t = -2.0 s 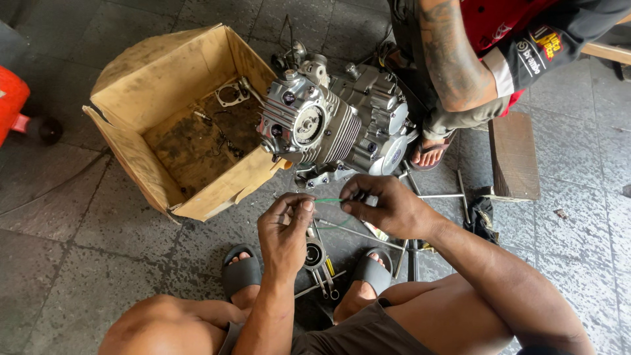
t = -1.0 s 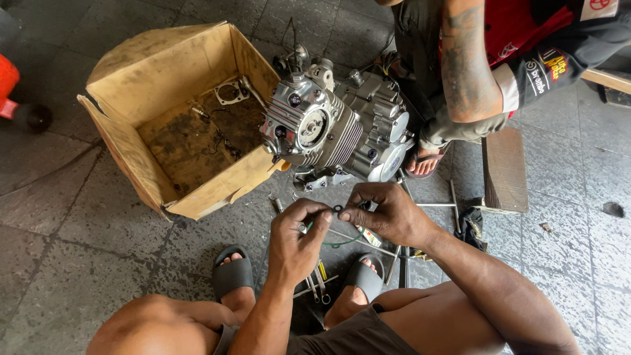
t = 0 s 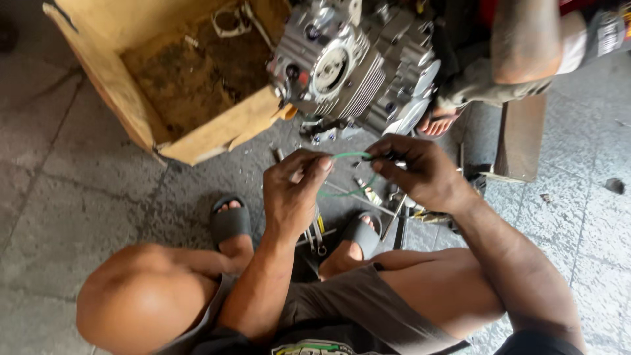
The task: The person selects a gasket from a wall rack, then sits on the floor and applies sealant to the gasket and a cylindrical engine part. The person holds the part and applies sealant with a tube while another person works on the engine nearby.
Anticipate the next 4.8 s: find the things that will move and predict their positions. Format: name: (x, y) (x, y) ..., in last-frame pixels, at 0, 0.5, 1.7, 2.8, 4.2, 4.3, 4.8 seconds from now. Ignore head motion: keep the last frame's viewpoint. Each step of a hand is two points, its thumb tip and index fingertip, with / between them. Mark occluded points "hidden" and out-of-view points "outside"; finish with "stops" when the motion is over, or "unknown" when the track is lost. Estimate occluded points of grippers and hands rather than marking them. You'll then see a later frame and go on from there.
green ring gasket: (349, 175) (361, 172) (361, 161) (351, 147) (334, 176) (323, 158) (340, 164)
red and white sealant tube: (370, 192) (370, 192) (370, 192) (374, 194) (427, 188) (399, 216) (334, 224)
left hand: (327, 162)/(330, 161) (332, 161)/(338, 161) (322, 162)/(324, 160) (330, 156)/(329, 159) (301, 163)/(291, 157) (301, 161)/(291, 156) (306, 178)/(297, 173)
right hand: (375, 169)/(368, 160) (390, 160)/(386, 163) (397, 175)/(398, 175) (372, 196)/(380, 186) (423, 205)/(410, 188) (406, 225)/(390, 211) (342, 214)/(338, 228)

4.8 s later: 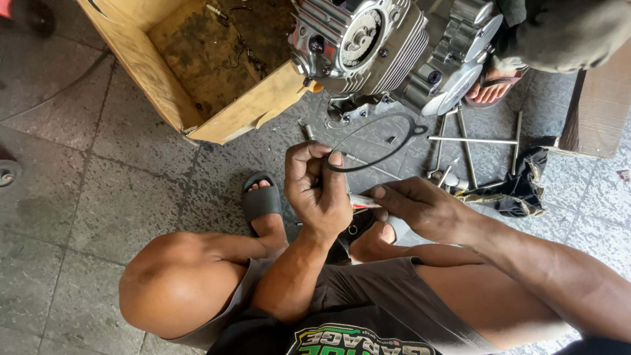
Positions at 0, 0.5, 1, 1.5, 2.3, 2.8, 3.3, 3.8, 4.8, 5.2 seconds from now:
green ring gasket: (373, 142) (357, 104) (416, 155) (391, 191) (375, 125) (386, 133) (394, 131) (396, 131) (390, 132) (396, 127)
red and white sealant tube: (365, 202) (408, 197) (479, 147) (424, 150) (451, 150) (461, 159) (441, 166) (443, 167) (437, 171) (441, 172)
left hand: (335, 157)/(327, 152) (364, 137)/(359, 136) (380, 149)/(380, 139) (379, 168)/(383, 161) (361, 157)/(360, 149) (368, 166)/(368, 157) (376, 169)/(376, 161) (378, 167)/(377, 159) (370, 164)/(371, 157) (368, 161)/(371, 155)
right hand: (374, 193)/(370, 206) (411, 202)/(397, 193) (478, 164)/(471, 141) (410, 168)/(418, 145) (453, 162)/(459, 145) (459, 168)/(465, 155) (438, 178)/(452, 162) (440, 176)/(454, 163) (433, 177)/(448, 166) (433, 176)/(452, 167)

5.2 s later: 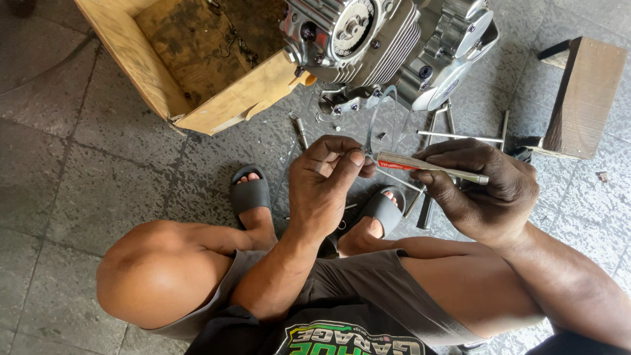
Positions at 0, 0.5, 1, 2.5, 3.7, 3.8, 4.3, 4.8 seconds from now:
green ring gasket: (386, 123) (385, 126) (443, 110) (383, 116) (363, 127) (362, 127) (360, 129) (366, 140)
red and white sealant tube: (430, 169) (440, 165) (518, 138) (449, 171) (446, 150) (450, 146) (445, 150) (457, 131)
left hand: (358, 156)/(361, 150) (369, 154)/(372, 148) (442, 139)/(441, 133) (352, 150)/(359, 142) (321, 155)/(329, 144) (320, 154)/(327, 143) (318, 155)/(326, 145) (324, 164)/(332, 152)
right hand: (422, 172)/(440, 163) (442, 169)/(452, 156) (507, 145)/(515, 136) (440, 177)/(450, 161) (435, 157)/(443, 146) (439, 152)/(446, 142) (435, 156)/(441, 146) (446, 135)/(450, 130)

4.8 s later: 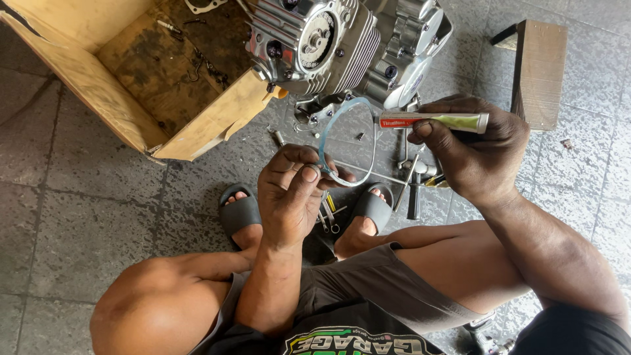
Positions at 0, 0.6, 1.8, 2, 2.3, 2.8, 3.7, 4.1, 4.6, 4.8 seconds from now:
green ring gasket: (348, 142) (358, 149) (373, 145) (371, 140) (373, 142) (362, 164) (331, 155) (324, 144) (329, 174) (306, 179)
red and white sealant tube: (432, 121) (442, 117) (420, 178) (413, 188) (415, 187) (427, 137) (403, 124) (391, 137) (356, 177) (353, 177)
left hand: (311, 172)/(317, 159) (323, 172)/(330, 161) (357, 174)/(360, 166) (356, 169)/(358, 163) (358, 167)/(359, 161) (341, 184)/(340, 179) (300, 187)/(300, 177) (292, 177)/(292, 165) (314, 186)/(314, 187) (303, 189)/(298, 190)
right hand: (422, 127)/(425, 121) (431, 121)/(433, 119) (416, 180)/(426, 166) (411, 190)/(417, 174) (412, 186)/(417, 172) (423, 138)/(424, 137) (386, 134)/(386, 124) (377, 150)/(376, 137) (352, 181)/(355, 177) (349, 183)/(351, 177)

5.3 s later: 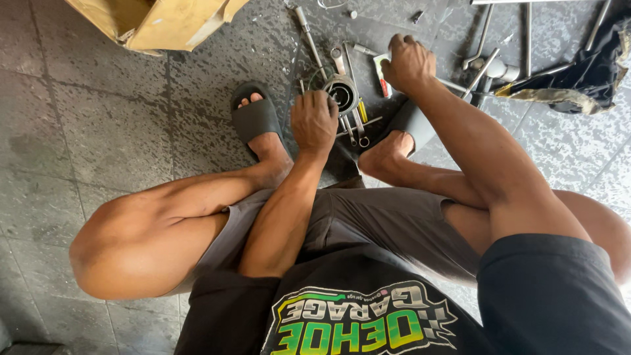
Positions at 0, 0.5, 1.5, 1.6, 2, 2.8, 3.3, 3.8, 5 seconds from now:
green ring gasket: (327, 87) (335, 95) (343, 98) (345, 94) (385, 78) (390, 74) (391, 82) (393, 84) (392, 109)
red and white sealant tube: (384, 75) (371, 70) stops
round metal engine cover: (340, 95) (340, 95) (341, 98) (343, 94) (367, 87) (298, 97) (289, 108) (271, 116) (343, 127)
left hand: (337, 84)/(328, 88) (357, 108)/(356, 106) (326, 74)/(329, 82) (326, 66)/(334, 73) (349, 48)/(391, 19) (326, 56)/(385, 16) (315, 68)/(381, 36) (315, 74)/(383, 33) (336, 101)/(413, 31)
right hand: (379, 61)/(389, 39) (355, 75)/(363, 65) (337, 76)/(343, 71) (343, 73)/(346, 69) (417, 43)/(413, 36) (433, 108)/(430, 113) (414, 129)/(420, 135) (421, 147)/(419, 132) (453, 112)/(465, 94)

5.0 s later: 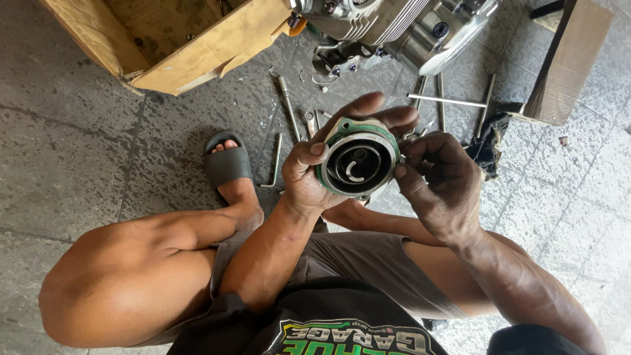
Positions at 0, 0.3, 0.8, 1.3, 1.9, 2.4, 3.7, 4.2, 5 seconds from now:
green ring gasket: (359, 162) (366, 165) (391, 153) (396, 149) (388, 136) (396, 121) (372, 90) (384, 103) (378, 108)
red and white sealant tube: (338, 131) (338, 131) (338, 131) (338, 131) (338, 131) (338, 131) (546, 150) (504, 149) (499, 147)
round metal engine cover: (359, 163) (367, 166) (394, 154) (398, 148) (388, 136) (396, 121) (372, 88) (384, 100) (378, 106)
left hand: (320, 150)/(378, 104) (330, 151)/(394, 105) (369, 129)/(402, 96) (383, 130)/(402, 92) (368, 126)/(374, 90) (389, 151)/(376, 74) (366, 131)/(352, 52) (383, 137)/(368, 68) (360, 137)/(372, 69)
right hand: (403, 168)/(410, 155) (410, 155)/(426, 146) (391, 200)/(409, 121) (396, 187)/(404, 116) (389, 169)/(400, 137) (421, 160)/(430, 120) (547, 156)/(563, 143) (488, 153)/(514, 149) (484, 147)/(507, 150)

